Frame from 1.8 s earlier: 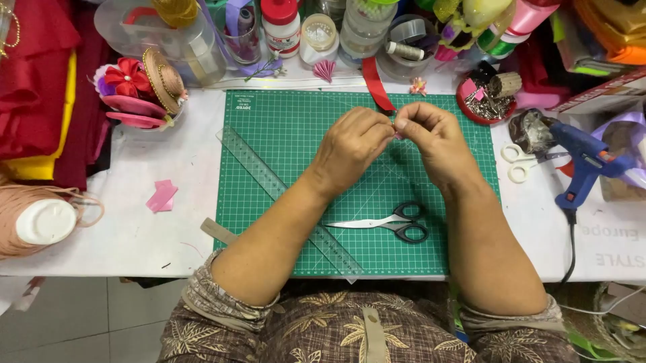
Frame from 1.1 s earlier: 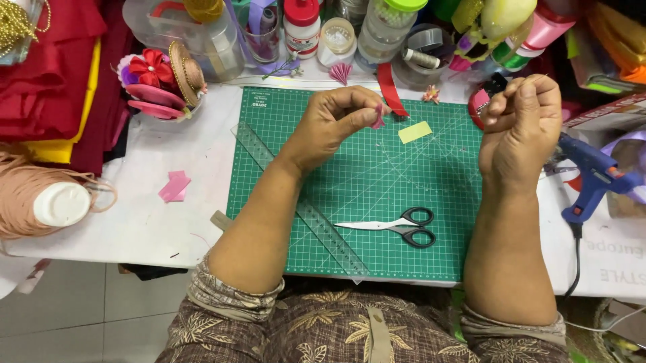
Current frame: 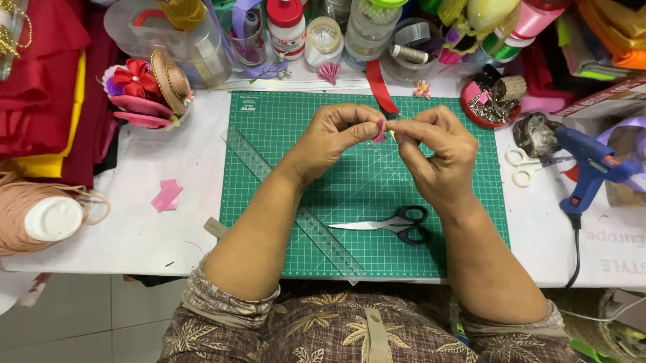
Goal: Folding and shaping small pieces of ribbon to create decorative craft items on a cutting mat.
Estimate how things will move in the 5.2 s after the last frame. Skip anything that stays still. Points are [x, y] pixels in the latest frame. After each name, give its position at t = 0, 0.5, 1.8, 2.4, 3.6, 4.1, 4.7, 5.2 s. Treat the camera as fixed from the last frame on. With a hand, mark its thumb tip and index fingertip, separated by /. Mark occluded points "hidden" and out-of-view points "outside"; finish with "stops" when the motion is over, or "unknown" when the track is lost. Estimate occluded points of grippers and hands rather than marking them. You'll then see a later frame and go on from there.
small pink pleated ribbon piece: [380, 131] [380, 132] [382, 140] [386, 141] [349, 101] [360, 104] [381, 116] [383, 116]
sewing needle with thread: [387, 124] [387, 125] [389, 136] [393, 135] hidden [401, 116] [389, 120] [389, 120]
left hand: [380, 127]/[385, 130] [381, 128]/[386, 130] [383, 138]/[387, 137] [388, 138]/[391, 138] [348, 98]/[352, 100] [360, 101]/[363, 101] [379, 113]/[382, 113] [379, 113]/[383, 114]
right hand: [398, 129]/[390, 123] [400, 129]/[391, 123] [391, 136]/[390, 133] [397, 133]/[399, 112] [467, 126]/[459, 129] [407, 125]/[405, 118] [397, 127]/[390, 119] [397, 124]/[389, 117]

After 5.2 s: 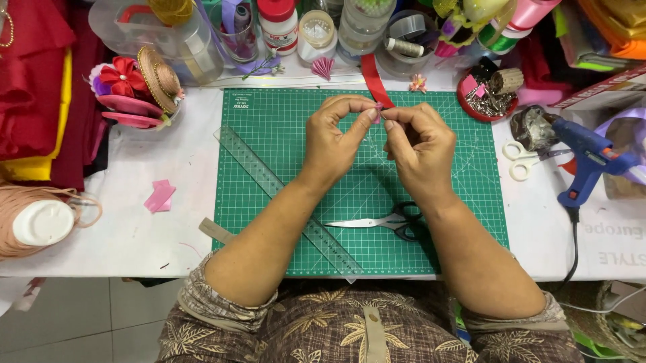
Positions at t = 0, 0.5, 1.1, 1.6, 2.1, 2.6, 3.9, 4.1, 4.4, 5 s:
small pink pleated ribbon piece: [378, 112] [380, 111] [382, 113] [379, 111] [379, 112] [378, 112] [365, 106] [366, 108] [378, 115] [396, 143]
left hand: [373, 109]/[377, 110] [376, 111]/[377, 111] [376, 112]/[376, 109] [372, 110]/[372, 108] [374, 112]/[372, 112] [373, 110]/[374, 110] [362, 102]/[363, 110] [362, 103]/[363, 109] [375, 111]/[374, 110] [396, 138]/[399, 137]
right hand: [392, 119]/[384, 113] [393, 120]/[386, 113] [387, 123]/[381, 116] [386, 122]/[380, 103] [383, 122]/[378, 106] [377, 121]/[380, 108] unknown

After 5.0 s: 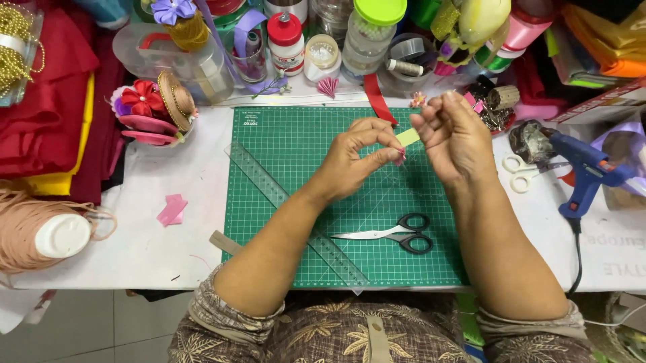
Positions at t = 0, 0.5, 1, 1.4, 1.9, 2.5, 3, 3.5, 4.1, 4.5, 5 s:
small pink pleated ribbon piece: [400, 156] [388, 148] [391, 142] [391, 138] [389, 143] [390, 144] [360, 117] [360, 120] [375, 136] [377, 141] [377, 142]
sewing needle with thread: hidden hidden [407, 123] [400, 129] [391, 135] [424, 109] [431, 109] [412, 120] [385, 136] stops
left hand: [400, 152]/[403, 151] [390, 147]/[392, 147] [387, 139]/[382, 141] [387, 137]/[381, 139] [383, 139]/[379, 141] [391, 144]/[390, 145] [361, 116]/[365, 115] [356, 118]/[362, 113] [373, 130]/[378, 133] [376, 137]/[378, 138] [378, 140]/[380, 141]
right hand: [447, 94]/[445, 99] [468, 85]/[467, 91] [408, 123]/[404, 117] [381, 155]/[378, 117] [395, 134]/[392, 137] [428, 110]/[427, 112] [437, 112]/[437, 114] [493, 83]/[501, 94] [394, 141]/[390, 131] [392, 144]/[387, 136] [393, 145]/[386, 137]

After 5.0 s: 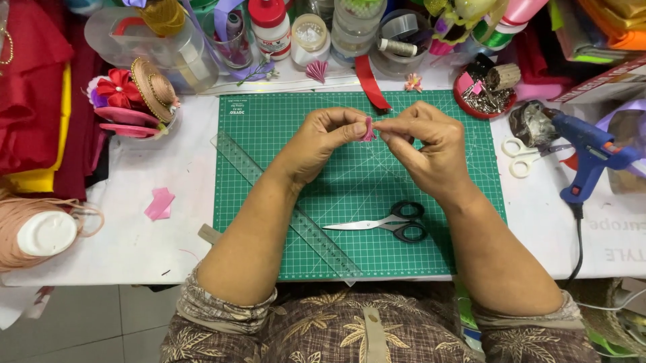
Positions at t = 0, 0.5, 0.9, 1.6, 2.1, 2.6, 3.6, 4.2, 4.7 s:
small pink pleated ribbon piece: [367, 130] [368, 134] [368, 134] [374, 133] [377, 131] [344, 106] [373, 113] stops
left hand: [368, 127]/[370, 128] [370, 131]/[371, 133] [370, 130]/[373, 133] [377, 134]/[379, 133] [377, 131]/[377, 131] [339, 105]/[342, 112] [367, 113]/[365, 117] stops
right hand: [383, 132]/[375, 124] [382, 130]/[376, 129] [383, 132]/[382, 129] [387, 121]/[385, 119] [406, 130]/[403, 134] [473, 118]/[468, 122] [382, 124]/[374, 116] stops

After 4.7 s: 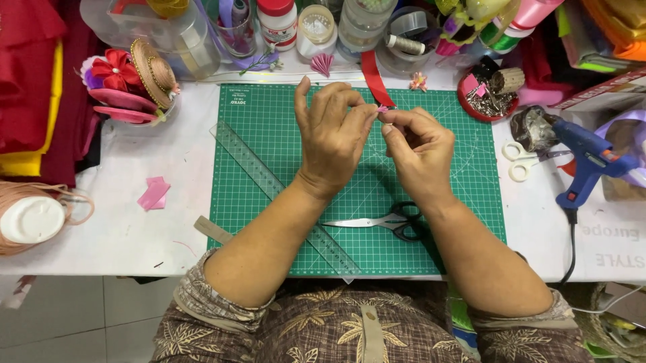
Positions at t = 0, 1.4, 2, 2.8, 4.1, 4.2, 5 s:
small pink pleated ribbon piece: [382, 110] [376, 111] [379, 112] [383, 117] [343, 88] [342, 87] [377, 109]
sewing needle with thread: [385, 118] [382, 119] [383, 120] [380, 110] [416, 160] [419, 162] [382, 117]
left hand: [373, 106]/[370, 111] [372, 103]/[368, 109] [371, 102]/[368, 115] [380, 118]/[375, 120] [339, 91]/[332, 92] [337, 88]/[329, 92] [374, 110]/[370, 114]
right hand: [386, 126]/[381, 113] [385, 121]/[380, 100] [384, 125]/[380, 105] [380, 123]/[382, 112] [430, 158]/[425, 158] [429, 158]/[424, 159] [387, 121]/[379, 110]

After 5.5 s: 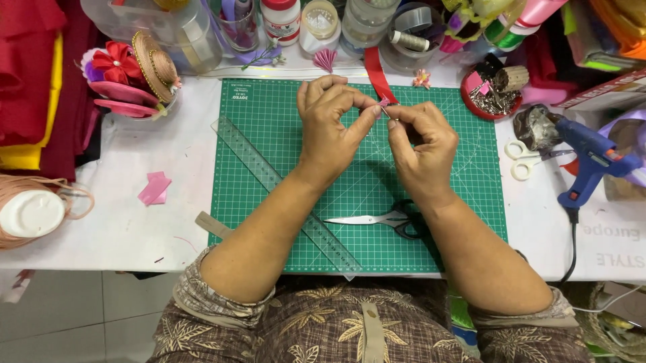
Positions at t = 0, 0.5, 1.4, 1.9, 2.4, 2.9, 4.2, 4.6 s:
small pink pleated ribbon piece: [383, 105] [384, 104] [397, 120] [409, 141] [375, 111] [382, 103] [390, 113] [390, 113]
left hand: [380, 107]/[374, 111] [380, 107]/[374, 111] [395, 111]/[387, 118] [406, 128]/[396, 136] [370, 109]/[367, 110] [378, 109]/[374, 112] [385, 121]/[382, 123] [383, 120]/[380, 121]
right hand: [393, 118]/[385, 108] [393, 119]/[385, 110] [400, 111]/[392, 103] [447, 90]/[443, 85] [466, 140]/[458, 142] [400, 116]/[390, 112] [397, 115]/[393, 115] [398, 109]/[395, 103]

